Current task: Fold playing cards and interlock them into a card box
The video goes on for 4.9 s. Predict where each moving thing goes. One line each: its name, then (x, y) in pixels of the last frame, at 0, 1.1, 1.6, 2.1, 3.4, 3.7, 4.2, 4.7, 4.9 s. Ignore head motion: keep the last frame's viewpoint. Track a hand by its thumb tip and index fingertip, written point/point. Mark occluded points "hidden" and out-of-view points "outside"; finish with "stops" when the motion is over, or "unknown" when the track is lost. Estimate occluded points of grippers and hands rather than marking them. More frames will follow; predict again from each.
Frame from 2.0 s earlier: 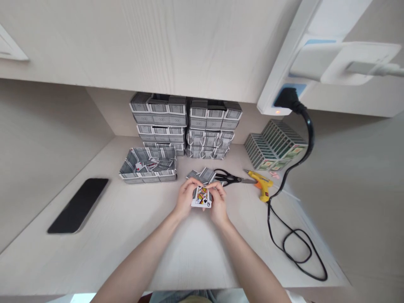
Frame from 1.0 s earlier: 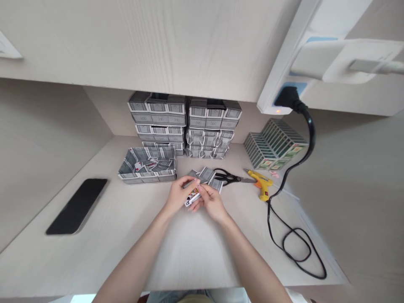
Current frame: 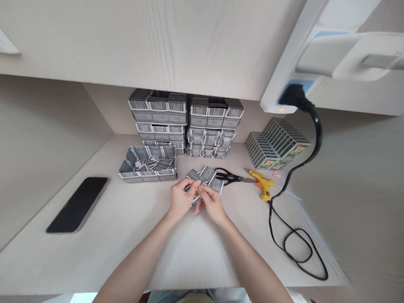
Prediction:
folded interlocked playing cards (queen of spades): (195, 194) (200, 186) (198, 182) (198, 192) (198, 196) (198, 197) (198, 199) (199, 196) (199, 196)
right hand: (199, 188)/(195, 194) (207, 183)/(207, 177) (206, 184)/(208, 185) (202, 187)/(203, 189) (202, 189)/(204, 190) (203, 191)/(205, 191) (201, 186)/(196, 195) (203, 186)/(201, 195) (202, 188)/(201, 196)

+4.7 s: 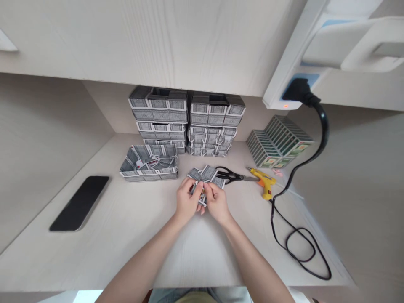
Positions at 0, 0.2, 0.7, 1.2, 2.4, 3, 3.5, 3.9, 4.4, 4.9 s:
folded interlocked playing cards (queen of spades): (200, 194) (200, 194) (198, 193) (198, 191) (205, 182) (201, 190) (201, 186) stops
left hand: (203, 185)/(200, 192) (200, 183)/(200, 191) (198, 181)/(201, 184) (200, 183)/(200, 188) (195, 176)/(200, 176) (199, 182)/(196, 186) (196, 180)/(195, 181) (200, 182)/(198, 179) stops
right hand: (204, 185)/(202, 194) (203, 187)/(202, 195) (202, 189)/(196, 190) (202, 189)/(199, 197) (213, 180)/(207, 181) (207, 184)/(205, 192) (201, 186)/(201, 184) (205, 183)/(204, 183) (207, 184)/(202, 181) (208, 184)/(204, 187)

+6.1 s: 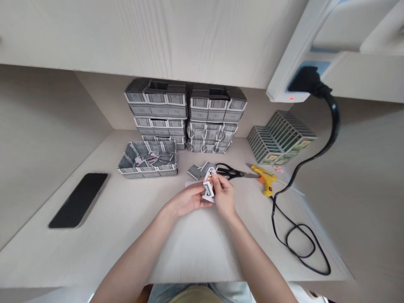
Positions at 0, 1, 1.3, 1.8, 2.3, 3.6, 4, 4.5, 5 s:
folded interlocked playing cards (queen of spades): (209, 185) (205, 183) (204, 183) (205, 183) (204, 183) (209, 179) (206, 172) (206, 176) (207, 179)
left hand: (206, 186)/(211, 186) (206, 193)/(204, 191) (204, 193)/(203, 192) (203, 193)/(203, 190) (204, 193)/(204, 189) (205, 179)/(210, 181) (205, 184)/(198, 176) (202, 185)/(205, 168) (200, 188)/(208, 171)
right hand: (214, 177)/(207, 179) (215, 177)/(210, 171) (213, 178)/(208, 170) (212, 177)/(209, 172) (208, 180)/(205, 173) (201, 191)/(213, 166) (209, 182)/(214, 166) (214, 177)/(211, 173) (212, 178)/(212, 174)

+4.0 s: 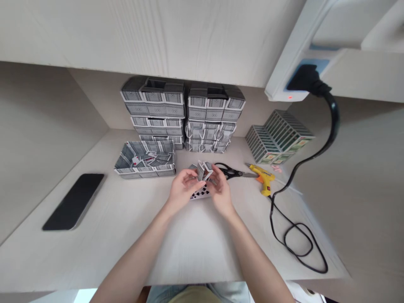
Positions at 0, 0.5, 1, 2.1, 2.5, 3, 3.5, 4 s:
folded interlocked playing cards (queen of spades): (204, 172) (204, 176) (205, 179) stops
left hand: (203, 184)/(196, 176) (200, 185)/(203, 168) (198, 188)/(206, 171) (199, 187)/(205, 169) (197, 185)/(204, 170) stops
right hand: (207, 182)/(213, 166) (212, 176)/(210, 173) (210, 178)/(210, 174) (208, 179)/(208, 177) (206, 180)/(206, 178) (206, 182)/(209, 183) (206, 181)/(205, 176) (205, 181)/(207, 179)

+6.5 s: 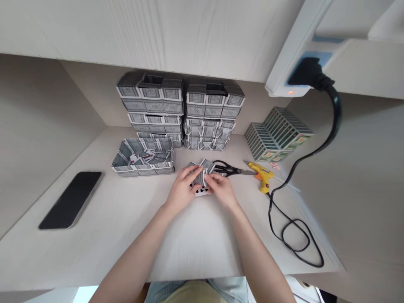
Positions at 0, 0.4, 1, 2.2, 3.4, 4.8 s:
folded interlocked playing cards (queen of spades): (199, 178) (199, 177) (199, 177) (200, 177) (197, 178) (199, 188)
left hand: (199, 184)/(204, 168) (196, 183)/(201, 166) (197, 183)/(202, 167) (196, 184)/(204, 169) (196, 184)/(202, 167) (200, 184)/(198, 186)
right hand: (206, 176)/(204, 180) (205, 179)/(203, 177) (205, 180)/(205, 179) (204, 179)/(204, 180) (201, 185)/(200, 177) (205, 179)/(203, 193)

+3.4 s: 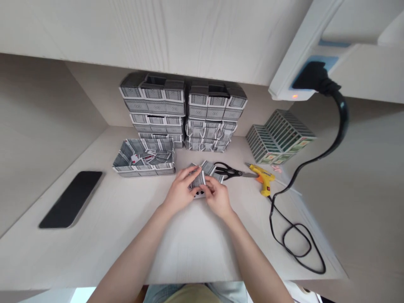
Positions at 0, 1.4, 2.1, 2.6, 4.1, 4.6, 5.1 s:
folded interlocked playing cards (queen of spades): (198, 179) (200, 190) (200, 190) (199, 191) (203, 189) stops
left hand: (197, 186)/(204, 169) (201, 186)/(198, 188) (196, 177)/(195, 188) (195, 178)/(193, 189) (202, 181)/(195, 197) stops
right hand: (201, 187)/(201, 178) (206, 181)/(203, 195) (205, 182)/(205, 196) (204, 181)/(202, 198) (208, 178)/(210, 195) stops

